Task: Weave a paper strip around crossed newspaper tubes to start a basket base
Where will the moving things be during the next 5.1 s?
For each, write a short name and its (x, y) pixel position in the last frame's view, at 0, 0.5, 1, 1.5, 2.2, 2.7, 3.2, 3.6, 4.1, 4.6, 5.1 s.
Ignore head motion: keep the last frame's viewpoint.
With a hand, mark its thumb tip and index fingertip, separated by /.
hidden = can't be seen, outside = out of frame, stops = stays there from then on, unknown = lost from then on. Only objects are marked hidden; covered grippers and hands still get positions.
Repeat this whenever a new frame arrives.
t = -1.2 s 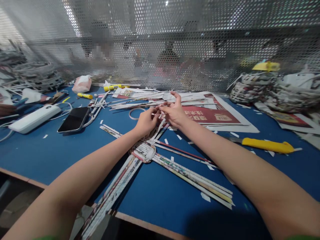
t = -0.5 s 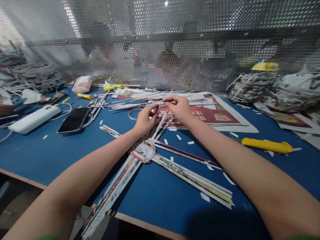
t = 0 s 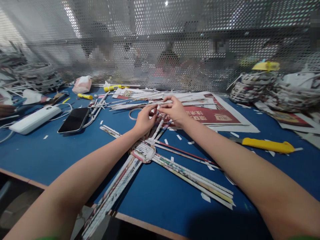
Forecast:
smartphone: (74, 121) (74, 121) (74, 121) (74, 121) (74, 121) (67, 125) (76, 118) (106, 103) (99, 94) (12, 47) (135, 108)
left hand: (155, 115)/(159, 105) (155, 115)/(159, 105) (156, 115)/(160, 104) (155, 114)/(159, 103) (154, 112)/(156, 111) (98, 114)/(85, 107) (91, 112)/(76, 102) (122, 101)/(106, 85) (113, 104)/(88, 68) (75, 70)/outside (145, 107)/(120, 83)
right hand: (159, 109)/(164, 102) (158, 110)/(166, 103) (159, 108)/(167, 102) (158, 107)/(166, 103) (162, 109)/(162, 105) (162, 113)/(160, 108) (159, 114)/(157, 108) (139, 124)/(138, 113) (136, 126)/(135, 120) (135, 133)/(133, 122) (132, 137)/(138, 114)

